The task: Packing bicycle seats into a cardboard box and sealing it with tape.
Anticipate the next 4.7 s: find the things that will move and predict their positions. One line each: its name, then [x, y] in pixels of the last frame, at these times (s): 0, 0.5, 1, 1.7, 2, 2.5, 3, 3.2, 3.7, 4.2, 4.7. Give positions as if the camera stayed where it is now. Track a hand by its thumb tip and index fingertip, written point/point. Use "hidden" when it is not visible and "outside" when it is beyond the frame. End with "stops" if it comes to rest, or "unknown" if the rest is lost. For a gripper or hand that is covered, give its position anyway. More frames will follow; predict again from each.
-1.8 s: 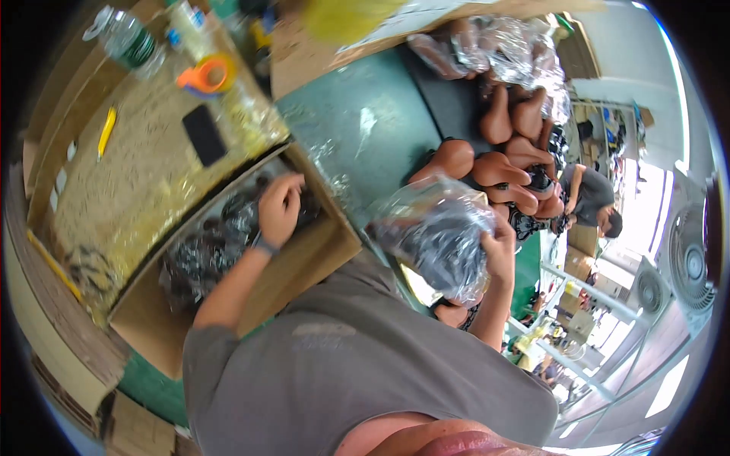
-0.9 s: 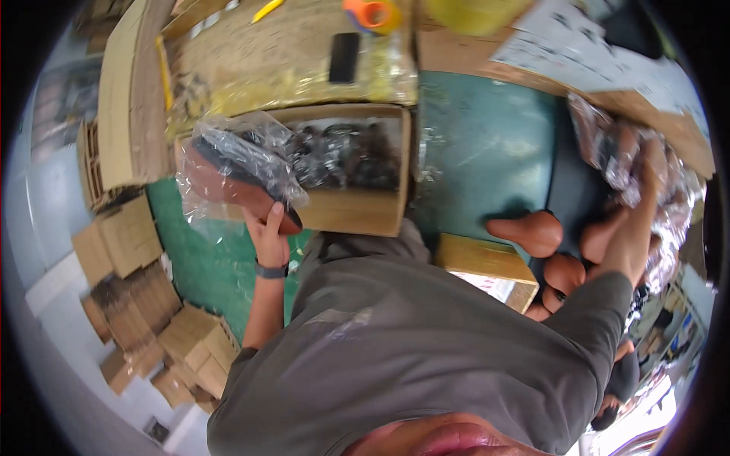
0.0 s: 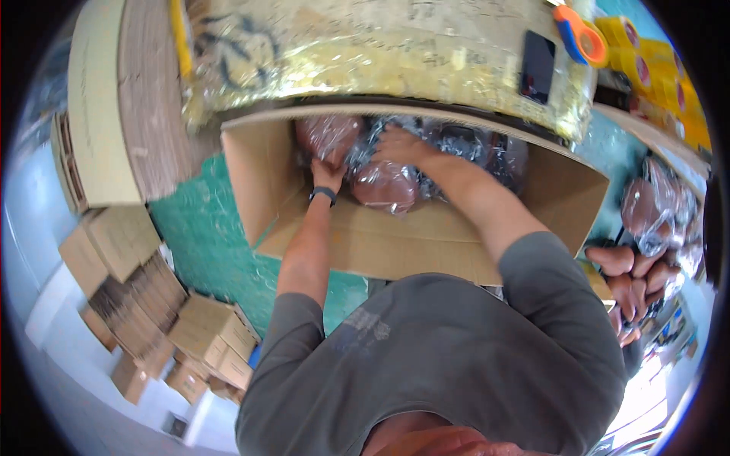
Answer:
brown bicycle seat in plastic bag: [643, 210] [655, 214] [624, 188] [588, 218] [535, 212] [414, 125] [396, 133] [432, 138] [420, 137] stops
brown bicycle seat in plastic bag: hidden [668, 178] [668, 178] [629, 200] [631, 185] [482, 188] [469, 185] stops
brown bicycle seat in plastic bag: hidden [676, 224] [676, 224] [676, 224] [676, 224] [676, 224] [676, 224] [672, 214] [656, 198] [610, 188] [513, 213]
brown bicycle seat in plastic bag: hidden [683, 192] [683, 192] [683, 192] [683, 192] [683, 192] [683, 192] [683, 192] [683, 192] [687, 190] [631, 184]
unwrapped brown bicycle seat: [652, 256] [652, 256] [652, 256] [652, 256] [652, 256] [652, 256] [652, 256] [652, 256] [627, 234] [614, 217] [614, 217]
left hand: [342, 165]/[325, 149] [382, 172]/[351, 143] [622, 193]/[638, 196] [592, 262]/[584, 231] [523, 272]/[526, 233] [440, 164]/[413, 152] [435, 179]/[410, 148] [504, 199]/[493, 158] [633, 220]/[633, 186] [591, 212]/[601, 169] [498, 284]/[491, 252]
right hand: [385, 159]/[375, 158] [652, 204]/[657, 224] [642, 176]/[647, 161] [625, 223]/[646, 225] [615, 204]/[615, 200] [491, 169]/[491, 168] [653, 202]/[665, 207] [660, 220]/[677, 236] [639, 217]/[661, 218] [676, 181]/[683, 211] [617, 212]/[642, 207]

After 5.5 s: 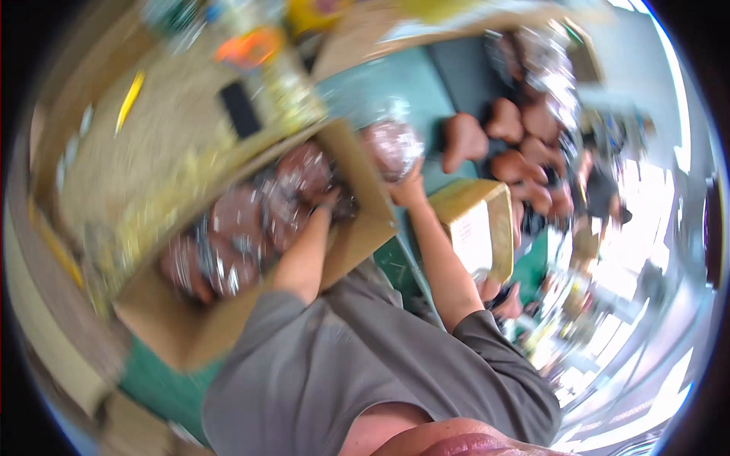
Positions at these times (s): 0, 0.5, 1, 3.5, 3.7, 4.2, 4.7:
brown bicycle seat in plastic bag: [306, 173] [338, 210] hidden hidden hidden hidden hidden
brown bicycle seat in plastic bag: [391, 146] [406, 171] [406, 171] [327, 177] [249, 253] [179, 311] [204, 279]
brown bicycle seat in plastic bag: hidden hidden hidden [555, 93] [482, 156] [201, 279] [227, 253]
white foam sheet: hidden [430, 407] [441, 409] [265, 220] stops
left hand: [346, 184]/[327, 180] [319, 236]/[309, 205] [418, 370]/[430, 361] [357, 244]/[332, 217] [239, 293]/[224, 273] [164, 278]/[162, 266] [248, 250]/[227, 229]
right hand: [392, 187]/[431, 160] [427, 404]/[439, 409] [426, 433]/[432, 431] [500, 167]/[489, 149] [430, 231]/[415, 207] [234, 290]/[240, 287] [497, 80]/[507, 73]

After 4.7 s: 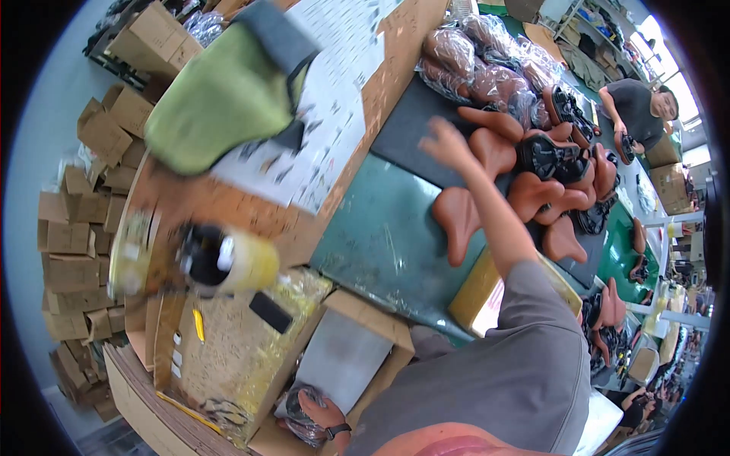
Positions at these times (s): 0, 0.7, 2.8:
brown bicycle seat in plastic bag: [447, 71] [431, 120] [333, 376]
unwrapped brown bicycle seat: [493, 152] [480, 175] [467, 186]
unwrapped brown bicycle seat: [493, 122] [493, 122] [476, 110]
left hand: [320, 400]/[298, 393] [431, 170]/[419, 158] [355, 407]/[327, 404]
right hand: [426, 148]/[431, 128] [485, 105]/[481, 94] [484, 123]/[490, 119]

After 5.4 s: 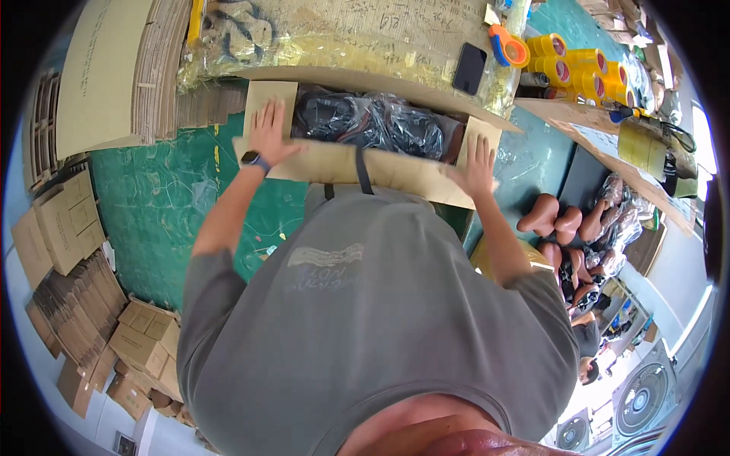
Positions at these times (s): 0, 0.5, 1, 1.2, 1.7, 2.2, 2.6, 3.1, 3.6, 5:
long cardboard box: [367, 142] [373, 143] [377, 140] [379, 140] [375, 163] [358, 196] [351, 169] [374, 147] [399, 146] [353, 179]
orange and blue tape dispenser: [510, 48] [510, 48] [510, 48] [510, 48] [512, 50] [398, 132] [409, 112] [414, 140] [407, 135] [389, 121]
small paper tag: hidden hidden hidden [498, 18] [460, 43] [414, 79] [375, 114] [402, 107] [422, 100] [478, 23]
left hand: [300, 158]/[289, 112] [374, 168]/[382, 145] [369, 146]/[384, 101] [367, 147]/[385, 96] [367, 164]/[385, 116] [362, 211]/[379, 170] [366, 173]/[371, 124] [364, 149]/[372, 100] [416, 102]/[421, 88] [356, 196]/[370, 154]
right hand: [443, 183]/[465, 149] [416, 103]/[417, 80] [390, 155]/[395, 132] [399, 143]/[402, 127] [507, 62]/[518, 55] [387, 108]/[393, 111] [429, 89]/[420, 93] [433, 141]/[417, 127] [427, 138]/[411, 125] [402, 98]/[403, 96]

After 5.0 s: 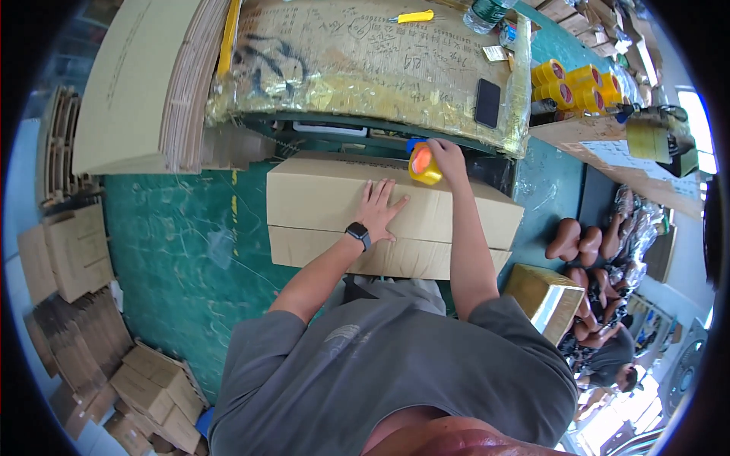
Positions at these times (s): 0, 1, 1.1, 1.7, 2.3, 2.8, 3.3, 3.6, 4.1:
long cardboard box: [390, 222] [397, 187] [398, 185] [338, 192] [334, 195] [367, 182] [377, 200] [395, 200] [434, 195]
orange and blue tape dispenser: [424, 161] [393, 259] [393, 261] [368, 243] [281, 174] [286, 166] [489, 240] [502, 242] [480, 237]
left hand: [394, 240]/[408, 194] [403, 187]/[405, 145] [405, 187]/[404, 156] [350, 202]/[372, 195] [227, 146]/[229, 135] [274, 122]/[272, 135] [445, 198]/[427, 174] [466, 202]/[444, 180] [462, 200]/[443, 177]
right hand: [435, 137]/[434, 137] [395, 243]/[404, 241] [393, 244]/[400, 243] [383, 269]/[382, 239] [295, 189]/[286, 171] [294, 172]/[300, 162] [488, 256]/[484, 240] [501, 259]/[498, 245] [463, 248]/[463, 239]

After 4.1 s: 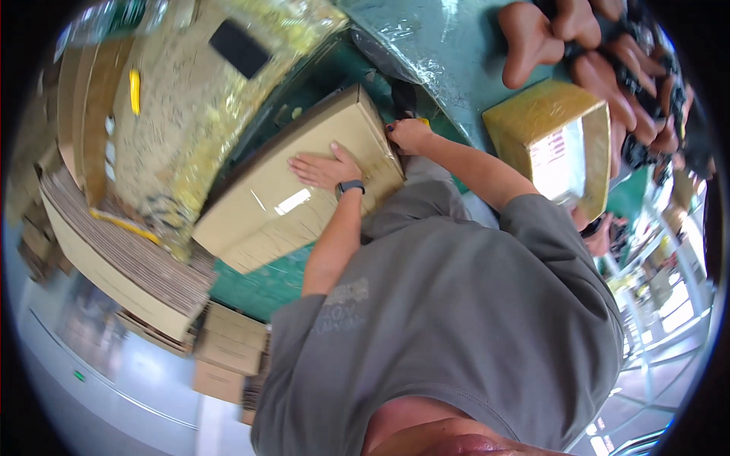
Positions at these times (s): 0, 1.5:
orange and blue tape dispenser: [408, 125] [190, 154]
left hand: [335, 141]/[295, 153] [230, 231]/[222, 244]
right hand: [403, 149]/[398, 139] [209, 170]/[194, 156]

